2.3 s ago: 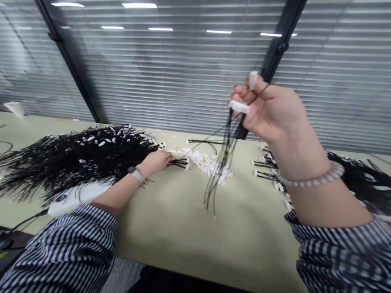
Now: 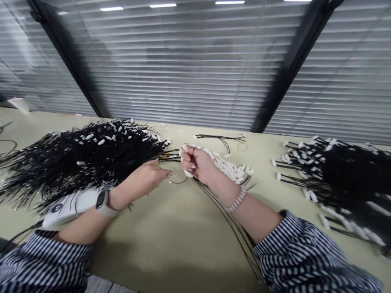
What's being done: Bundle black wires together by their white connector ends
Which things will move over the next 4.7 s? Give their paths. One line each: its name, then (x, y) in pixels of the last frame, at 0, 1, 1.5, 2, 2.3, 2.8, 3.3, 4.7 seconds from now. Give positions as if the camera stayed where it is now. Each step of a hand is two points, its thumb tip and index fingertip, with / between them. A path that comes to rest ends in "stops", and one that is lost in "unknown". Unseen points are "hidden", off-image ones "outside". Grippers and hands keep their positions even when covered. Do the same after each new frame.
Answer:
black wire bundle with white connector: (219, 208) outside outside (304, 205) (253, 206) (273, 226) (259, 232) (257, 234)
small white connector housing: (185, 148) hidden hidden (354, 269) (274, 230) (275, 274) (254, 211) (243, 209)
left hand: (167, 176)/(172, 178) outside/(373, 200) unknown

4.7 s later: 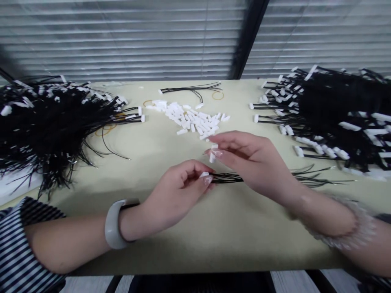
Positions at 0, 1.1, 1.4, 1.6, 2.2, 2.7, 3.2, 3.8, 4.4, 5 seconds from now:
black wire bundle with white connector: (232, 177) (236, 183) (237, 187) (241, 189) (258, 185) (246, 189) (243, 189) (240, 189) (242, 203) (240, 196)
small white connector housing: (213, 152) (206, 170) (205, 173) (203, 171) (199, 156) (201, 157) (201, 157) (201, 157) (208, 172) (207, 164)
left hand: (213, 177)/(214, 180) (211, 178)/(210, 181) (211, 179)/(208, 183) (212, 177)/(210, 180) (203, 162)/(208, 172) (205, 164)/(210, 173) (207, 164)/(210, 173) (205, 164)/(211, 175) (218, 180)/(217, 194) (216, 168)/(214, 182)
right hand: (214, 155)/(209, 145) (226, 173)/(232, 183) (229, 179)/(238, 190) (231, 175)/(243, 186) (319, 99)/(317, 76) (238, 155)/(236, 159) (237, 151)/(234, 155) (242, 155)/(234, 159) (229, 167)/(223, 172) (228, 161)/(223, 163)

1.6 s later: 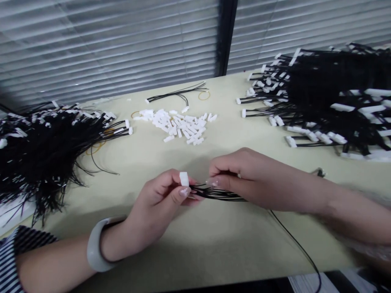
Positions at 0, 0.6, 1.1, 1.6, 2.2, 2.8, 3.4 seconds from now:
black wire bundle with white connector: (223, 195) (236, 190) (227, 194) (224, 195) (221, 195) (225, 210) (224, 202)
small white connector housing: (184, 179) (180, 163) (181, 164) (182, 165) (182, 165) (190, 179) (188, 171)
left hand: (191, 186)/(193, 188) (184, 170)/(192, 179) (186, 172)/(192, 180) (187, 172)/(193, 180) (185, 172)/(194, 182) (200, 187)/(201, 202) (196, 175)/(198, 189)
right hand: (212, 180)/(227, 190) (284, 91)/(275, 67) (216, 158)/(214, 163) (215, 154)/(213, 158) (220, 158)/(212, 164) (210, 172)/(207, 177) (208, 166)/(205, 168)

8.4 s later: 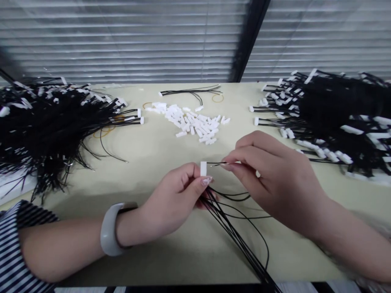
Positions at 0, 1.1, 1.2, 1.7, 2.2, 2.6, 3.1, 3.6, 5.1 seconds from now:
black wire bundle with white connector: (227, 221) (230, 229) (230, 229) (229, 232) (235, 215) (229, 210) (227, 202) (229, 205) (235, 207)
small white connector housing: (203, 168) (207, 173) (208, 173) (209, 177) (191, 158) (188, 155) (185, 152) (189, 154) (193, 159)
left hand: (211, 176)/(209, 189) (212, 181)/(208, 196) (213, 182)/(208, 197) (216, 186)/(211, 202) (201, 163)/(203, 177) (196, 161)/(200, 171) (193, 156)/(198, 167) (197, 157)/(200, 169) (200, 163)/(203, 175)
right hand: (233, 163)/(229, 167) (227, 167)/(222, 156) (227, 167)/(221, 156) (226, 171)/(217, 161) (239, 157)/(245, 166) (223, 187)/(228, 197) (215, 181)/(209, 189) (215, 178)/(225, 197) (263, 156)/(254, 138)

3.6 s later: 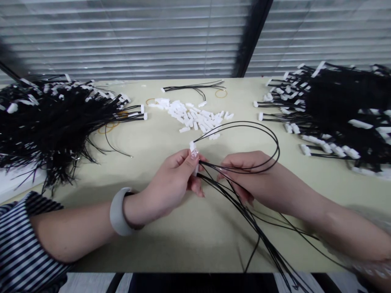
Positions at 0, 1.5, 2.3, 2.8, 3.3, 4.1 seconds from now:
black wire bundle with white connector: (233, 198) (240, 199) (239, 209) (238, 211) (240, 216) (235, 189)
small white connector housing: (193, 147) (197, 152) (205, 160) (206, 162) (206, 165) (185, 138)
left hand: (201, 150)/(205, 162) (204, 156)/(207, 169) (213, 167)/(213, 180) (214, 169)/(214, 184) (215, 173)/(214, 189) (197, 145)/(199, 157)
right hand: (220, 171)/(230, 190) (270, 147)/(261, 130) (237, 155)/(233, 159) (239, 156)/(232, 161) (233, 162)/(224, 169) (242, 160)/(235, 166)

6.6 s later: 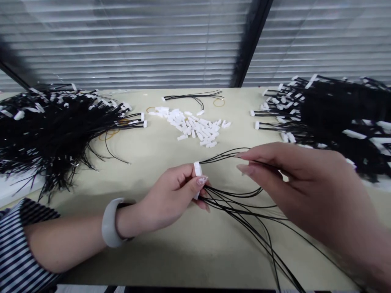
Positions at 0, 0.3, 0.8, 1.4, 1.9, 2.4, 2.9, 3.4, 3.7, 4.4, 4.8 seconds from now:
black wire bundle with white connector: (235, 208) (233, 211) (231, 216) (227, 214) (230, 215) (229, 200) (230, 203) (231, 194) (230, 194) (235, 209) (234, 216)
small white connector housing: (198, 168) (200, 170) (202, 174) (201, 173) (199, 174) (185, 158) (186, 158) (185, 157) (185, 156) (199, 171) (201, 176)
left hand: (209, 177)/(207, 189) (210, 180)/(210, 193) (212, 185)/(212, 197) (210, 183)/(208, 197) (210, 184)/(206, 198) (196, 162)/(200, 174) (198, 164)/(199, 175) (198, 162)/(200, 172) (197, 161)/(200, 172) (211, 180)/(208, 193) (211, 186)/(210, 198)
right hand: (246, 168)/(242, 162) (240, 169)/(242, 172) (234, 167)/(237, 173) (229, 169)/(231, 175) (224, 176)/(225, 186) (248, 170)/(251, 175) (213, 191)/(222, 198) (245, 155)/(245, 155) (318, 111)/(305, 90) (237, 176)/(233, 176) (239, 174)/(234, 177)

